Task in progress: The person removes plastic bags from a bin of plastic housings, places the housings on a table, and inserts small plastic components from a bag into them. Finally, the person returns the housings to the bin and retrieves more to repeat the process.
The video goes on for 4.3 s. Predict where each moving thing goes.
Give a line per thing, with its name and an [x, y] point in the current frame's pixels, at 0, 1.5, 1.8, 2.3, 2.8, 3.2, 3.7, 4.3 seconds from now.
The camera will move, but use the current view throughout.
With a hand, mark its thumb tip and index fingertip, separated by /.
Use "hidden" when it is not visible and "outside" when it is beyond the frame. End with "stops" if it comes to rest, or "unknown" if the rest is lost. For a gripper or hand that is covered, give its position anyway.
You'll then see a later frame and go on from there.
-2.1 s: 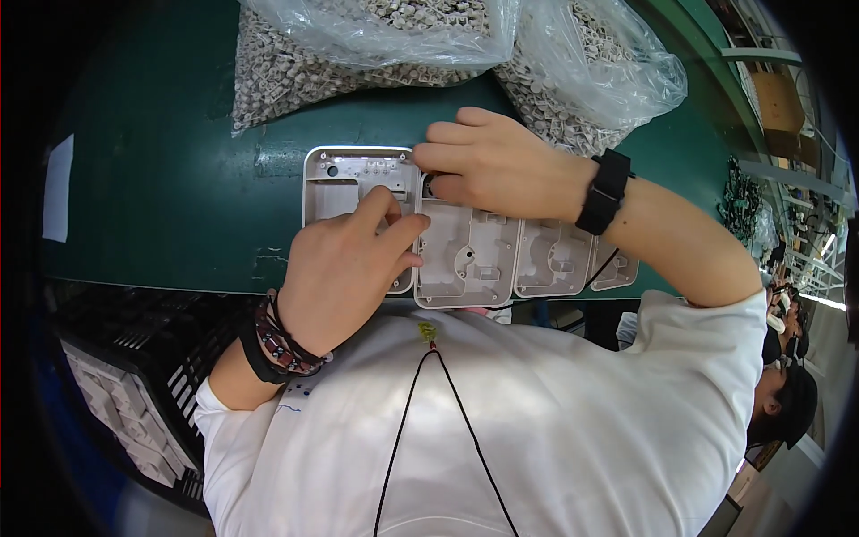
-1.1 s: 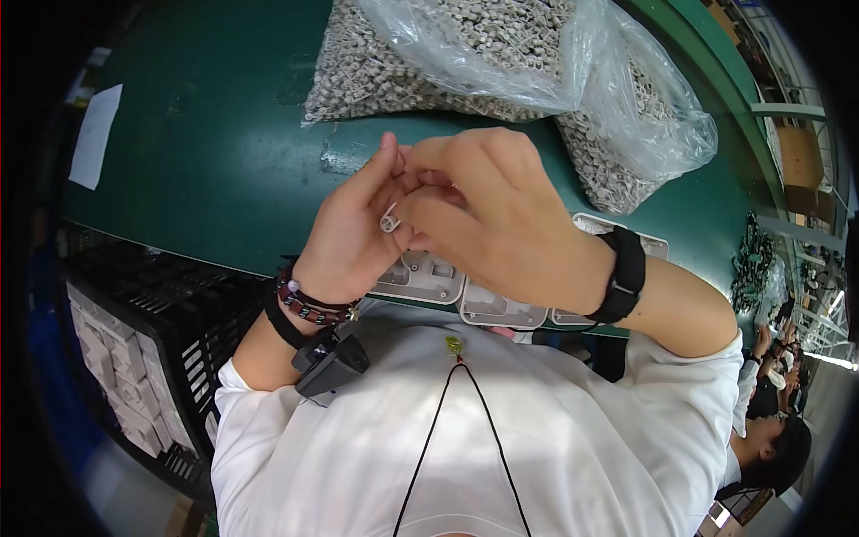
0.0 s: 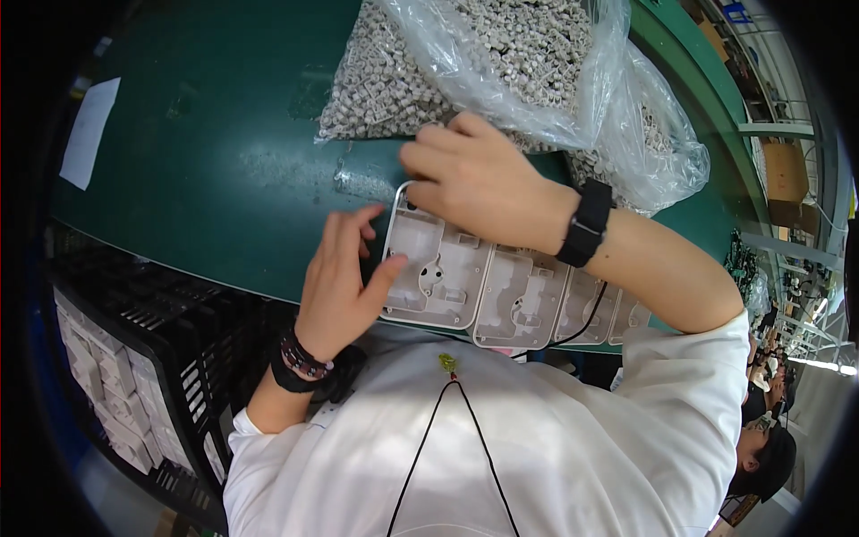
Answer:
white plastic housing: [434, 262] [497, 253] [586, 250] [665, 205] [671, 224] stops
white plastic housing: [521, 290] [582, 268] [640, 254] [707, 229] hidden hidden hidden hidden
white plastic housing: [587, 303] [646, 264] [690, 243] [751, 248] hidden hidden hidden hidden
white plastic housing: [631, 315] [693, 276] [722, 254] [768, 254] hidden hidden hidden hidden
left hand: [396, 252]/[379, 212] [488, 290]/[487, 224] [609, 290]/[593, 248] [698, 224]/[689, 216] [670, 254]/[663, 248] [170, 399]/[157, 376] [111, 376]/[107, 410] [112, 373]/[107, 405]
right hand: [434, 198]/[434, 193] [622, 289]/[667, 262] [673, 247]/[704, 237] [710, 265]/[713, 261] [622, 310]/[621, 309] [477, 366]/[466, 367] [302, 364]/[291, 370] [436, 307]/[427, 305]

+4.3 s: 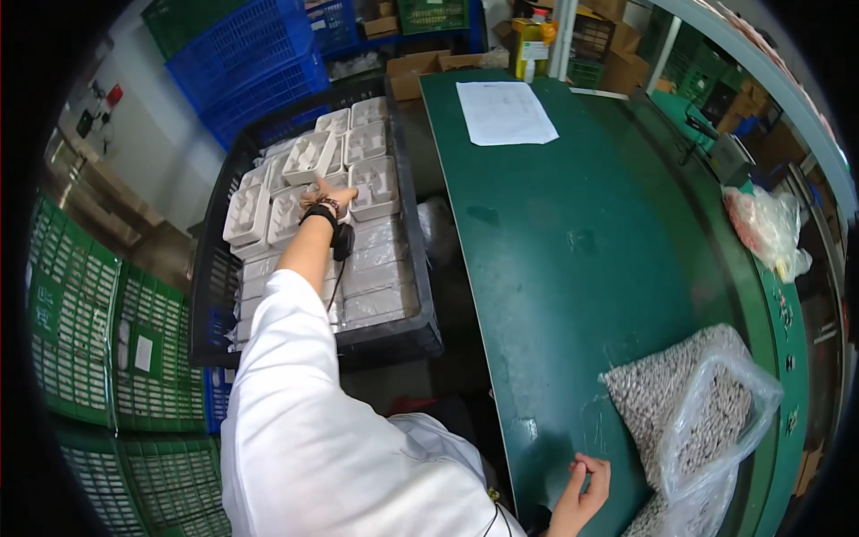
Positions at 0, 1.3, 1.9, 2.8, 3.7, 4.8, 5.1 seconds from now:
white plastic housing: [374, 187] [680, 377] [648, 498] [610, 523] [610, 523] [610, 523] outside
white plastic housing: [329, 200] [627, 464] [601, 487] [592, 476] [600, 464] [582, 487] [586, 517]
white plastic housing: [287, 215] [585, 523] [545, 481] [583, 433] [585, 365] [570, 426] [575, 466]
left hand: [355, 197]/[317, 185] [588, 486]/[646, 489] [573, 494]/[587, 516] [597, 393]/[615, 378] [598, 335]/[606, 325] [616, 404]/[631, 393] [604, 445]/[623, 424]
right hand: [579, 464]/[576, 460] outside/[620, 526] outside [574, 522]/[595, 513] [578, 467]/[598, 461] [609, 510]/[631, 504] [599, 535]/[619, 531]

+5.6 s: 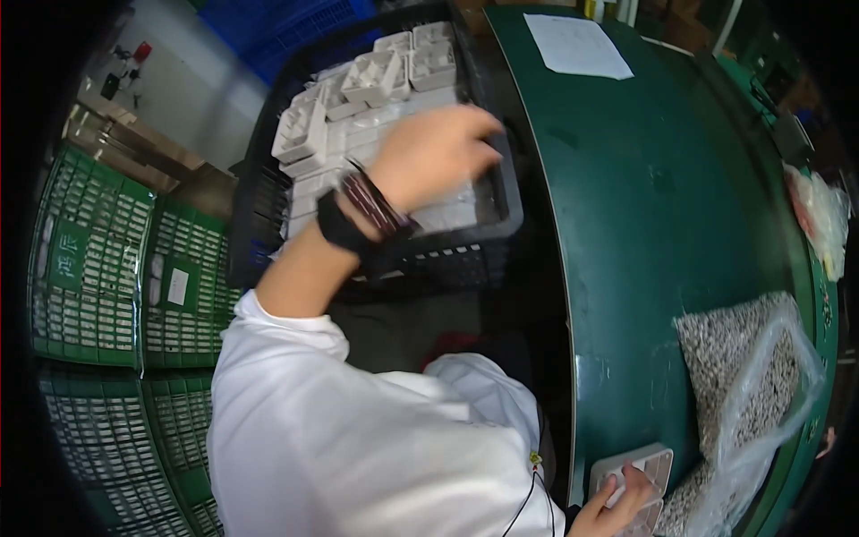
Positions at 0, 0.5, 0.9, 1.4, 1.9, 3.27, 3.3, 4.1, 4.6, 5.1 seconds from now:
white plastic housing: [298, 130] [293, 117] [292, 122] [386, 37] [701, 429] [713, 518] [713, 516] [750, 380] [699, 369] [691, 425]
white plastic housing: [303, 160] [349, 115] [391, 82] [444, 48] hidden [708, 442] [708, 444] [685, 477] stops
left hand: [482, 157]/[484, 129] [324, 135]/[274, 130] [318, 138]/[279, 144] [394, 109]/[334, 84] [658, 436]/[679, 414] [686, 441]/[712, 410] [685, 441]/[712, 410] [758, 329]/[762, 312] [728, 340]/[736, 324] [700, 385]/[716, 355]
right hand: [618, 478]/[628, 469] [598, 422]/[605, 410] [613, 424]/[618, 413] [624, 449]/[636, 435] [681, 494]/[702, 478] outside outside/[702, 535] outside/[714, 535] outside outside

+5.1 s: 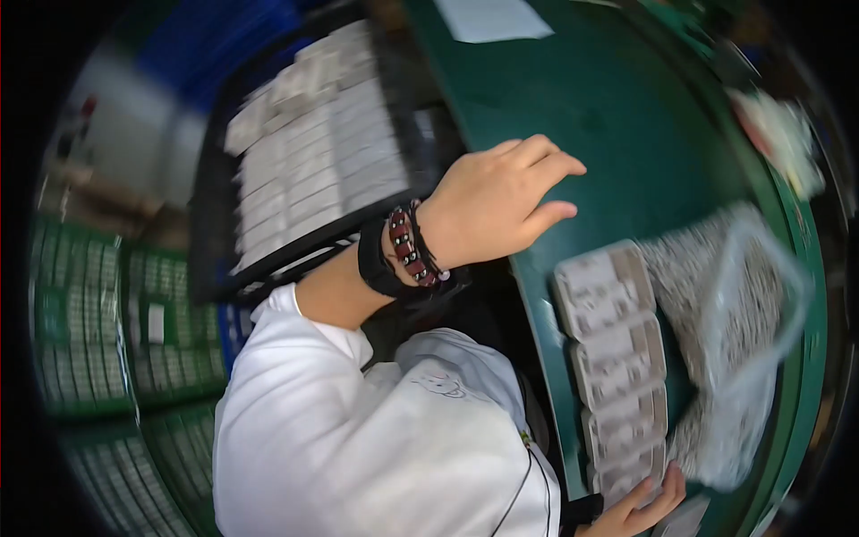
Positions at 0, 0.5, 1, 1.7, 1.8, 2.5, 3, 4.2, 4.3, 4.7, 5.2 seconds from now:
white plastic housing: [301, 81] [301, 81] [301, 81] [275, 96] [275, 98] [268, 88] [249, 35] [416, 6] outside [585, 46] [592, 140]
white plastic housing: hidden hidden hidden hidden hidden [274, 129] [289, 69] [595, 111] [610, 124] [604, 162] [609, 202]
left hand: [558, 204]/[565, 168] [285, 135]/[273, 111] [282, 135]/[262, 130] [266, 114]/[263, 123] [262, 122]/[260, 130] [248, 117]/[244, 125] [235, 77]/[252, 81] [352, 60]/[358, 74] [370, 47]/[376, 58] [509, 43]/[505, 55] [541, 123]/[520, 121]
right hand: [662, 473]/[676, 464] [663, 409]/[670, 399] [659, 392]/[664, 384] [652, 388]/[654, 378] [651, 384]/[652, 375] [659, 370]/[658, 357] [678, 420]/[680, 404] [560, 114]/[559, 96] [578, 132]/[576, 118] [566, 179]/[568, 166] [558, 228]/[575, 219]

